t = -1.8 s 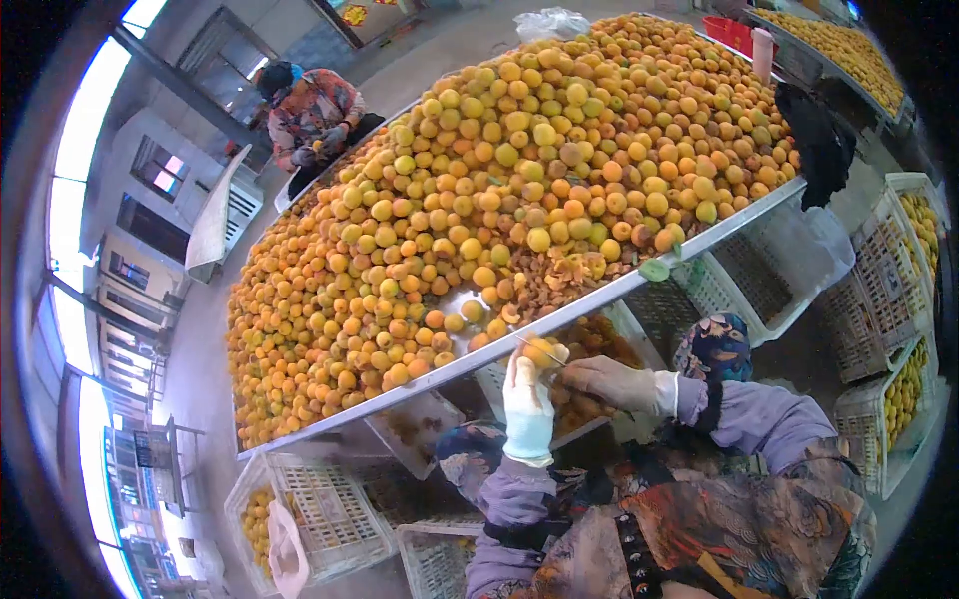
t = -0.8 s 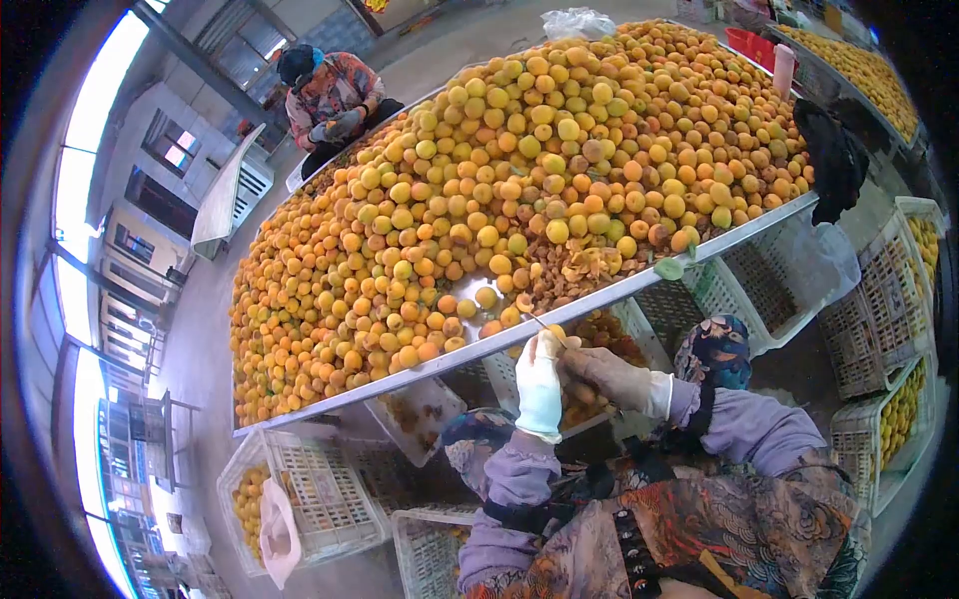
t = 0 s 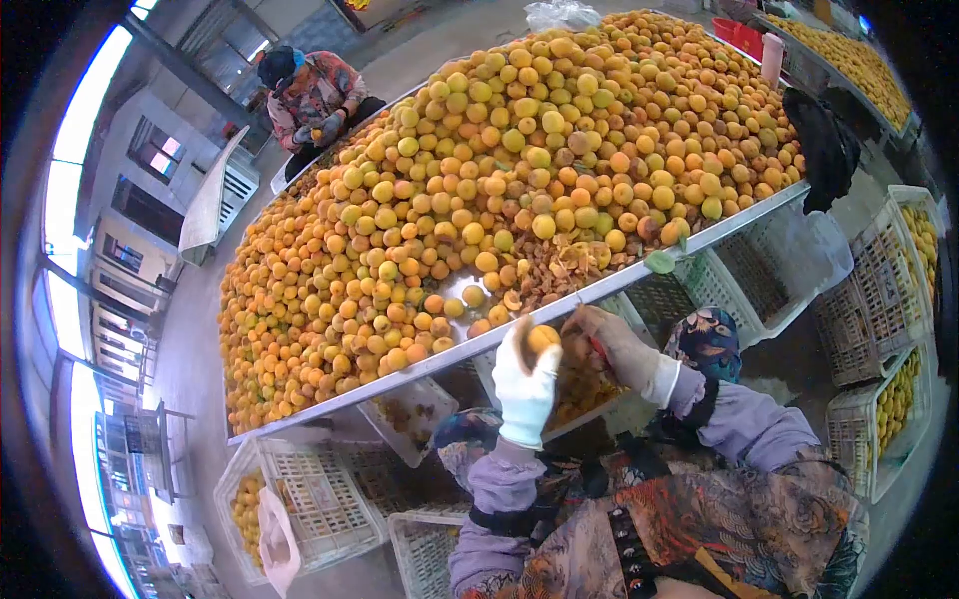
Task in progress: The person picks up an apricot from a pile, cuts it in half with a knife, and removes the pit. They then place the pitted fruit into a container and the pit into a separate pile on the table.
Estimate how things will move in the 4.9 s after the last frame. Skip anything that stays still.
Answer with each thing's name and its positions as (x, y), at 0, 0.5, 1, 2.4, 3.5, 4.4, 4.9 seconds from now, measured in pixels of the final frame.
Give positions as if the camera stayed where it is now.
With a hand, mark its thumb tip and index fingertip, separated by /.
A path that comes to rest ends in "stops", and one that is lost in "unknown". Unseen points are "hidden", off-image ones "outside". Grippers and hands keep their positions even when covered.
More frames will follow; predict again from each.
red-handled curved knife: (590, 338) (582, 323) (572, 319) (583, 333) (614, 291) (650, 216) (647, 231)
yellow-orange apricot: (542, 340) (566, 351) (581, 365) (531, 368) (582, 379) (531, 324) (501, 337)
left hand: (553, 346)/(528, 323) (586, 355)/(558, 332) (581, 366)/(553, 351) (504, 363)/(539, 347) (553, 353)/(592, 372) (555, 313)/(553, 314) (519, 328)/(512, 331)
right hand: (576, 318)/(568, 336) (565, 326)/(558, 332) (566, 325)/(550, 334) (566, 339)/(566, 348) (576, 316)/(586, 334) (632, 218)/(623, 240) (629, 232)/(625, 250)

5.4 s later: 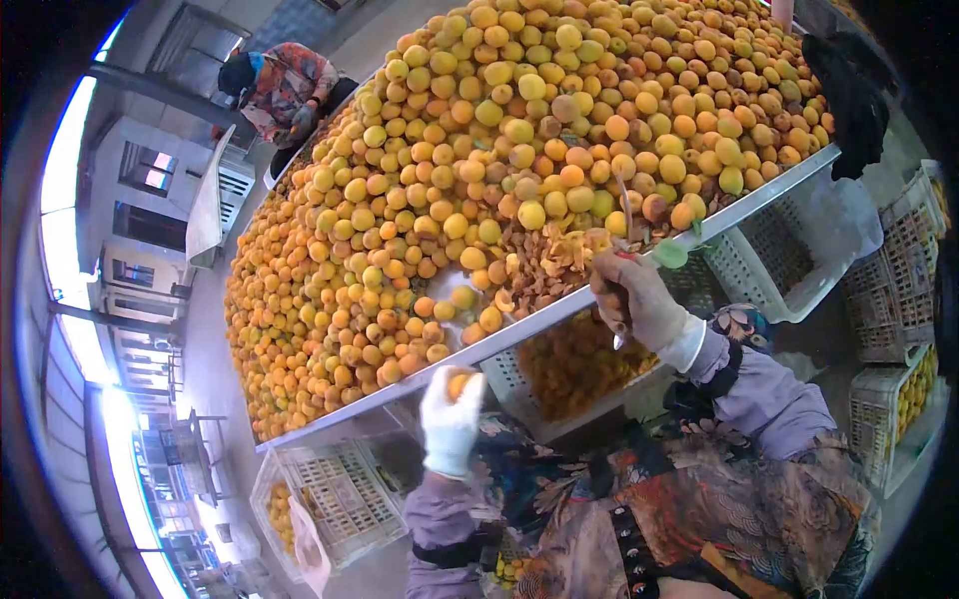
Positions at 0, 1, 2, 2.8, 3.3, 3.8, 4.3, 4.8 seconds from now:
red-handled curved knife: (628, 247) (621, 255) (621, 267) (598, 284) (596, 286) (596, 288) (591, 292) (604, 287)
left hand: (479, 379)/(471, 376) (488, 287)/(467, 276) (482, 289)/(476, 275) (445, 270)/(432, 242) (450, 277)/(437, 253) (426, 500)/(413, 485) (419, 314)/(396, 293) (444, 278)/(429, 268)
right hand: (604, 258)/(608, 281) (596, 269)/(600, 293) (596, 284)/(601, 305) (575, 307)/(580, 319) (573, 306)/(578, 321) (577, 308)/(582, 322) (570, 312)/(577, 322) (580, 306)/(586, 314)

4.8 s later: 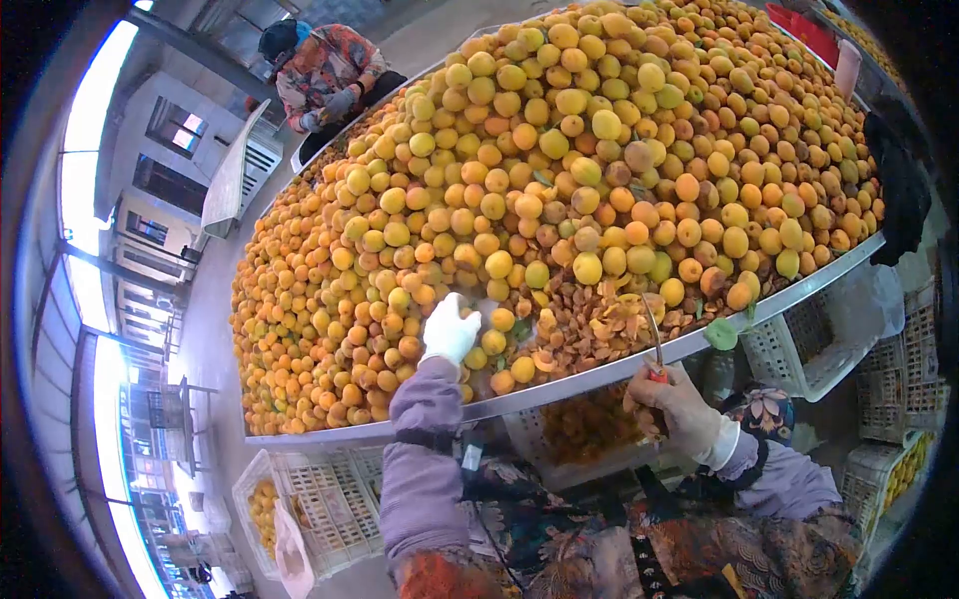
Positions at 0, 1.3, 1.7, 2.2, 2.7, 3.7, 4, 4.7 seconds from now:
orange apricot: hidden (516, 290) (439, 283) hidden hidden hidden hidden hidden
left hand: (478, 314)/(463, 301) (522, 307)/(514, 279) (430, 294)/(444, 275) (514, 257)/(491, 244) (519, 288)/(518, 265) (474, 307)/(473, 293) (493, 315)/(487, 294) (435, 542)/(425, 530)

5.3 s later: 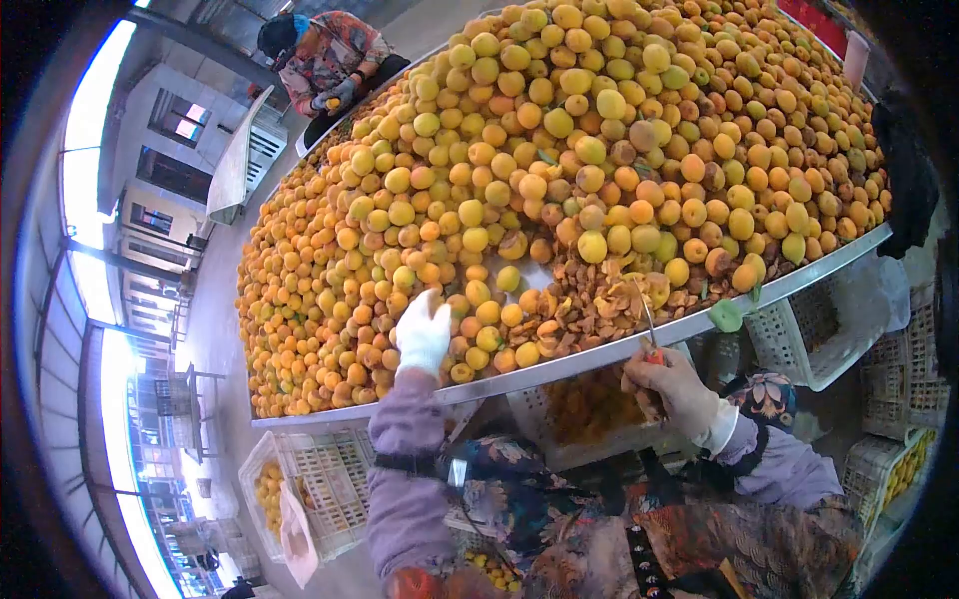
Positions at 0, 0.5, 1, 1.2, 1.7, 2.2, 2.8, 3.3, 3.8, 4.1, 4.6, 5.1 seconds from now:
red-handled curved knife: (655, 349) (654, 353) (662, 352) (666, 349) (647, 354) (660, 348) (661, 341) (647, 345) (639, 357) (626, 372) (628, 366) (620, 369)
orange apricot: hidden hidden hidden hidden (479, 259) (422, 247) hidden hidden hidden hidden hidden hidden
small orange apricot: hidden hidden hidden hidden hidden hidden hidden (429, 227) (426, 524) hidden hidden hidden
left hand: (444, 306)/(435, 291) (448, 284)/(423, 284) (492, 278)/(474, 273) (467, 258)/(441, 237) (493, 259)/(473, 250) (408, 255)/(422, 240) (449, 214)/(422, 213) (450, 230)/(442, 228) (429, 530)/(420, 522) (411, 479)/(398, 464) (493, 288)/(482, 271) (456, 287)/(451, 266)
right hand: (630, 365)/(633, 379) (629, 373)/(637, 380) (638, 372)/(639, 380) (641, 369)/(641, 379) (622, 376)/(622, 385) (635, 364)/(638, 374) (634, 358)/(636, 368) (625, 365)/(626, 376) (618, 375)/(623, 387) (606, 389)/(610, 389) (609, 386)/(612, 384) (600, 389)/(604, 388)

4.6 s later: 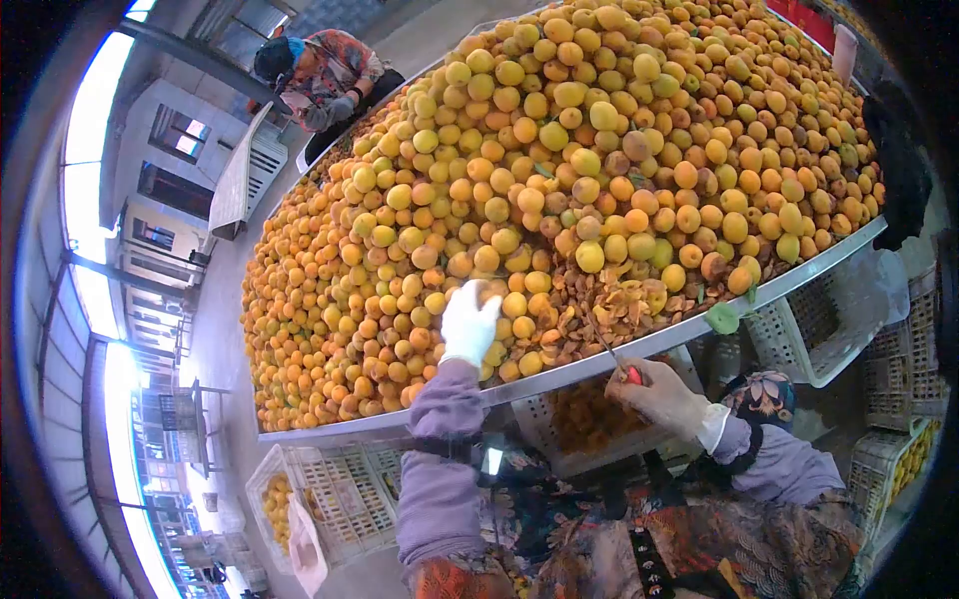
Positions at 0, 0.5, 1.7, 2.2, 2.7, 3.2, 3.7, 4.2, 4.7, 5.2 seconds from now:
red-handled curved knife: (628, 371) (620, 374) (610, 387) (612, 386) (612, 385) (611, 383) (621, 375) (599, 397) stops
orange apricot: hidden hidden hidden hidden hidden (501, 359) (457, 386) hidden hidden hidden
small orange apricot: hidden hidden hidden hidden hidden hidden hidden hidden (451, 375) (422, 380)
left hand: (495, 300)/(484, 283) (459, 299)/(453, 280) (463, 372)/(452, 352) (447, 351)/(442, 331) (510, 381)/(501, 362) (516, 370)/(503, 357) (469, 397)/(460, 378) (438, 484)/(426, 469) (465, 387)/(459, 372) (436, 391)/(435, 384)
right hand: (609, 391)/(613, 389) (601, 394)/(605, 393) (606, 403)/(615, 397) (608, 404)/(616, 397) (607, 401)/(614, 396) (607, 401)/(616, 395) (612, 393)/(623, 391) (597, 416)/(606, 405) stops

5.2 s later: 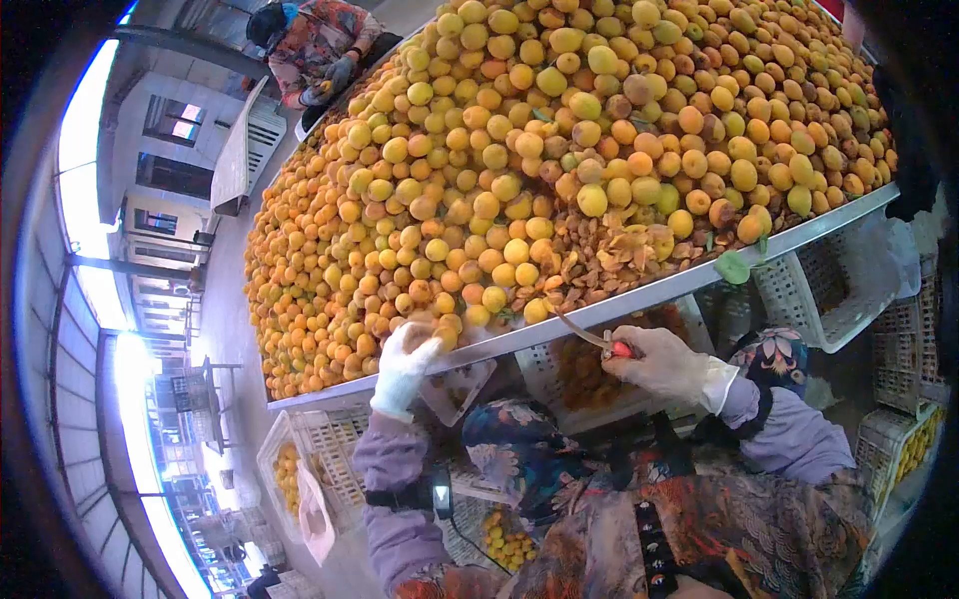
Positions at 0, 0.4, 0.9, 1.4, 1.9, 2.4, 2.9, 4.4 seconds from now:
red-handled curved knife: (610, 346) (608, 357) (608, 349) (605, 342) (605, 386) (618, 418) (617, 429) (609, 398)
small orange apricot: (421, 332) (445, 502) hidden hidden hidden hidden hidden hidden
yellow apricot: hidden hidden hidden (452, 314) (550, 363) (582, 384) (588, 392) (603, 373)
left hand: (436, 342)/(435, 336) (443, 496)/(441, 486) (471, 327)/(455, 312) (472, 326)/(455, 303) (542, 383)/(545, 338) (585, 404)/(576, 361) (580, 411)/(580, 370) (584, 371)/(606, 365)
right hand: (606, 367)/(616, 357) (607, 376)/(618, 365) (607, 368)/(618, 359) (603, 362)/(614, 356) (604, 403)/(596, 418) (620, 433)/(612, 448) (617, 446)/(610, 460) (608, 416)/(607, 435)

